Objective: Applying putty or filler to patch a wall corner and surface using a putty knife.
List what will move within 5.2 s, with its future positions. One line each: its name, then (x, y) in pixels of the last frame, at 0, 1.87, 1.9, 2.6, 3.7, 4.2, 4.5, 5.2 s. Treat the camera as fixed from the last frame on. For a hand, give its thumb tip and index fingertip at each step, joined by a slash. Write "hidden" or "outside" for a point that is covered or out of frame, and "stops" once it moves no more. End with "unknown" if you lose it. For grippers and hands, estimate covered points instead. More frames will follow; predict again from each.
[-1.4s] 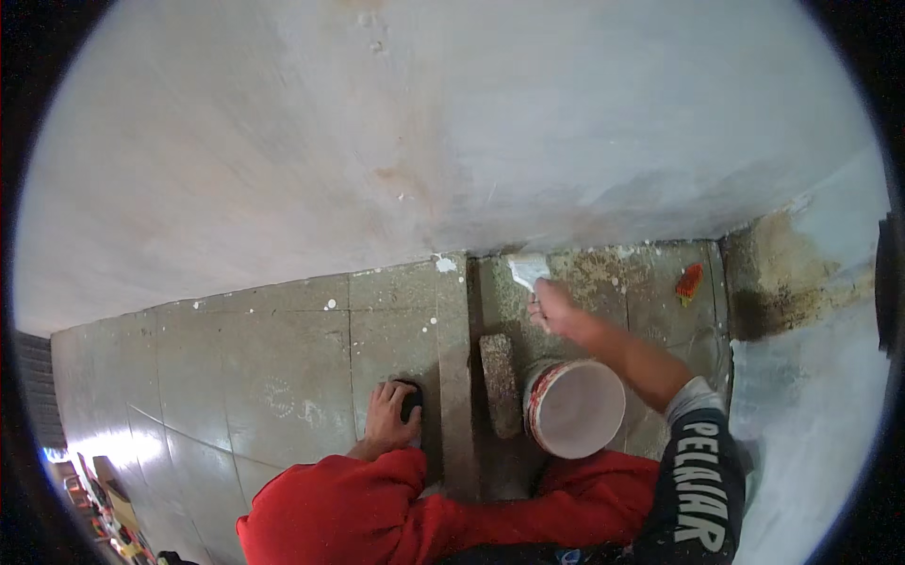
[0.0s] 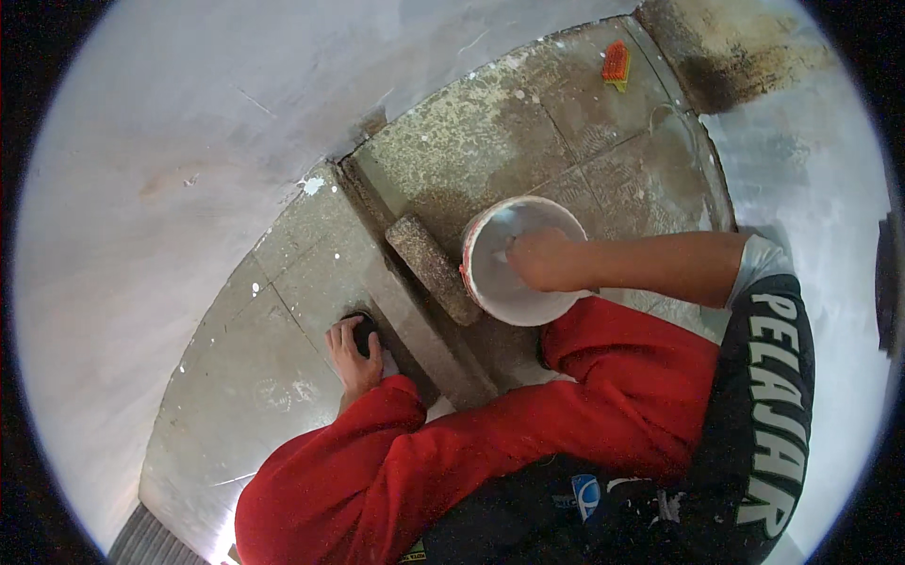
white paint-covered brush: hidden (533, 262) (535, 260) (459, 129) (399, 152) stops
right hand: (531, 267)/(522, 253) (568, 239)/(569, 238) (575, 233)/(577, 232) (506, 131)/(499, 144) (405, 169)/(403, 171) (408, 170)/(408, 175) (405, 169)/(405, 170) (402, 171)/(401, 171)

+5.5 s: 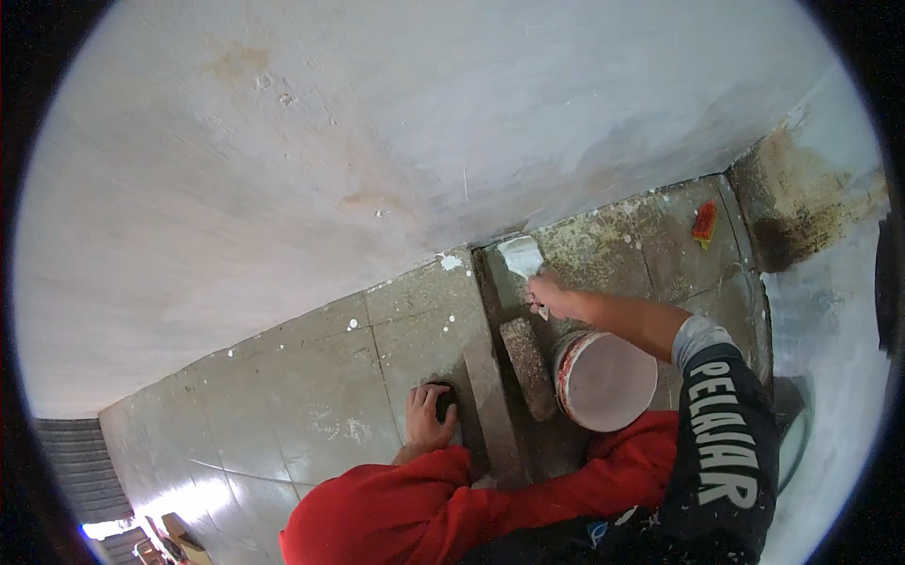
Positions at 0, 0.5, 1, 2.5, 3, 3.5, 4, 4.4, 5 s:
white paint-covered brush: (525, 263) (534, 259) (541, 248) (537, 240) (533, 253) (538, 251) (535, 257) (522, 254) (522, 254)
right hand: (527, 277)/(526, 278) (541, 274)/(539, 276) (547, 259)/(543, 265) (540, 246)/(535, 257) (538, 259)/(534, 272) (544, 262)/(543, 271) (541, 266)/(541, 275) (524, 262)/(523, 268) (526, 262)/(525, 273)

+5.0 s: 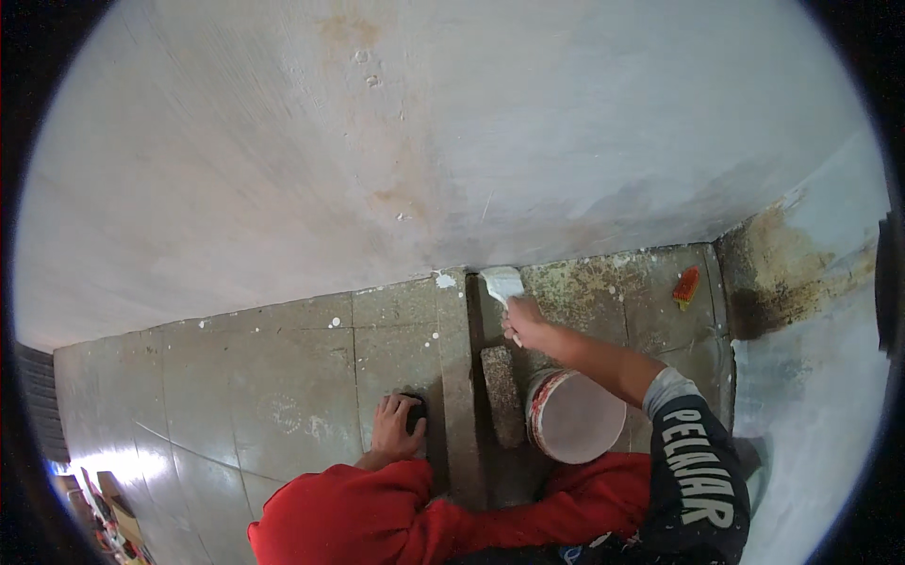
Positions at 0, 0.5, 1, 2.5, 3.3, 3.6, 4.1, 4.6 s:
white paint-covered brush: (505, 288) (498, 299) (498, 295) (572, 240) (647, 218) (724, 157) (587, 274) (637, 220)
right hand: (508, 296)/(505, 306) (504, 309)/(502, 316) (504, 306)/(501, 312) (585, 239)/(575, 246) (660, 218)/(658, 227) (714, 203)/(708, 193) (589, 274)/(586, 285) (631, 242)/(628, 246)

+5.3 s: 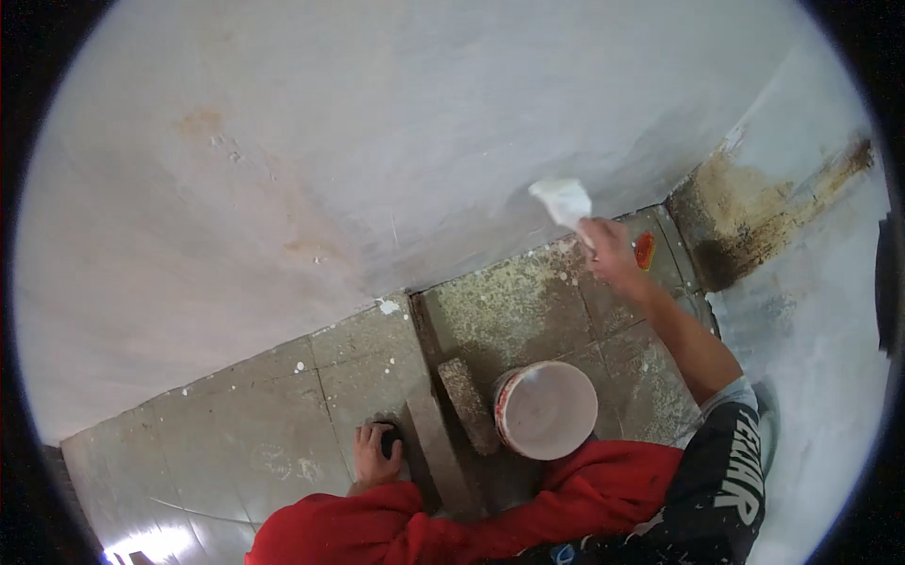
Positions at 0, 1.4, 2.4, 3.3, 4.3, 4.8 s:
white paint-covered brush: (568, 208) (460, 297) (558, 406) hidden (541, 419) (596, 384)
left hand: (397, 440)/(390, 426) (401, 438)/(392, 423) (395, 439)/(389, 426) (391, 441)/(383, 427) (386, 437)/(379, 427) (417, 382)/(417, 373)
right hand: (582, 222)/(580, 233) (467, 305)/(470, 312) (592, 409)/(582, 400) (541, 423)/(535, 420) (575, 415)/(578, 422) (634, 378)/(621, 390)

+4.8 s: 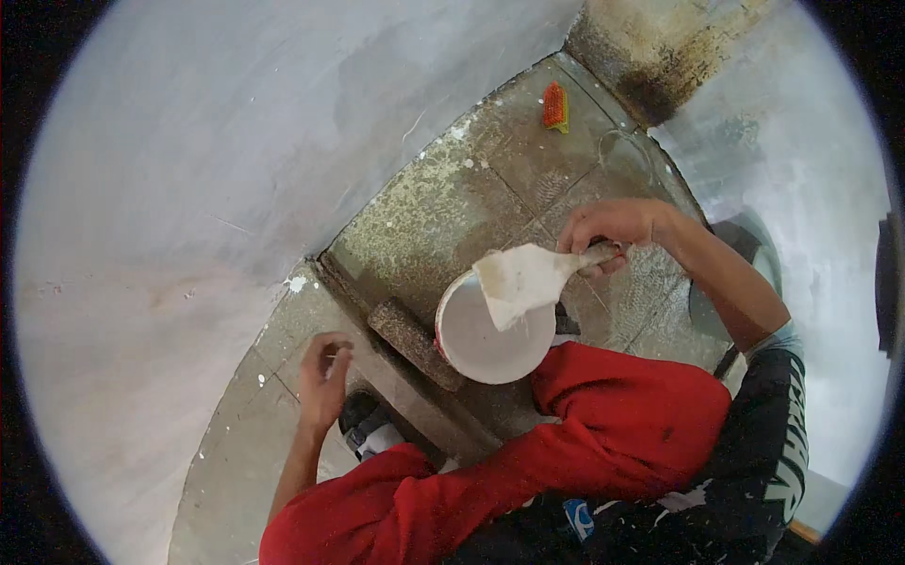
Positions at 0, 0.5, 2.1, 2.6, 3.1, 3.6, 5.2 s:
white paint-covered brush: (534, 277) (545, 212) outside outside outside outside outside
left hand: (347, 349)/(345, 338) (419, 325)/(452, 346) (288, 371)/(295, 380) (315, 396)/(326, 399) (330, 382)/(339, 394) unknown
right hand: (578, 256)/(570, 273) (581, 202)/(566, 222) outside outside outside outside outside

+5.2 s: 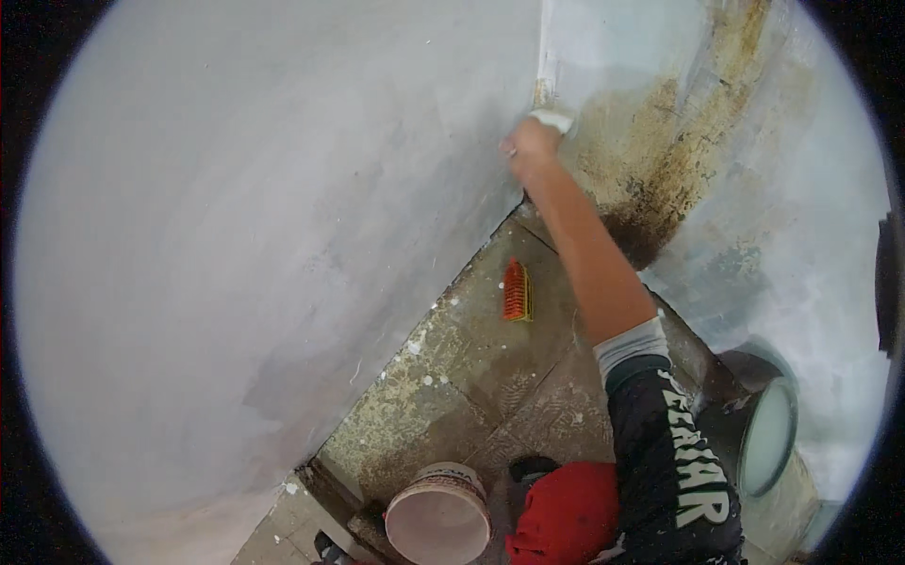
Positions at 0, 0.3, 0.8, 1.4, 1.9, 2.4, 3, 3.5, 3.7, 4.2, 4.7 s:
white paint-covered brush: (550, 123) (557, 47) (541, 138) (534, 124) (554, 136) (567, 135) (597, 288) (533, 390) (514, 404) (512, 396) (507, 401)
white plastic paint bucket: (438, 516) (438, 516) (438, 516) (438, 516) (437, 512) (485, 434) (524, 385) stops
right hand: (522, 115)/(522, 116) (528, 63)/(530, 62) (523, 123)/(522, 125) (521, 132)/(519, 132) (548, 147)/(541, 151) (574, 150)/(573, 158) (641, 293)/(632, 279) (552, 399)/(560, 396) (541, 404)/(542, 401) (538, 390)/(538, 387) (534, 396)/(536, 395)

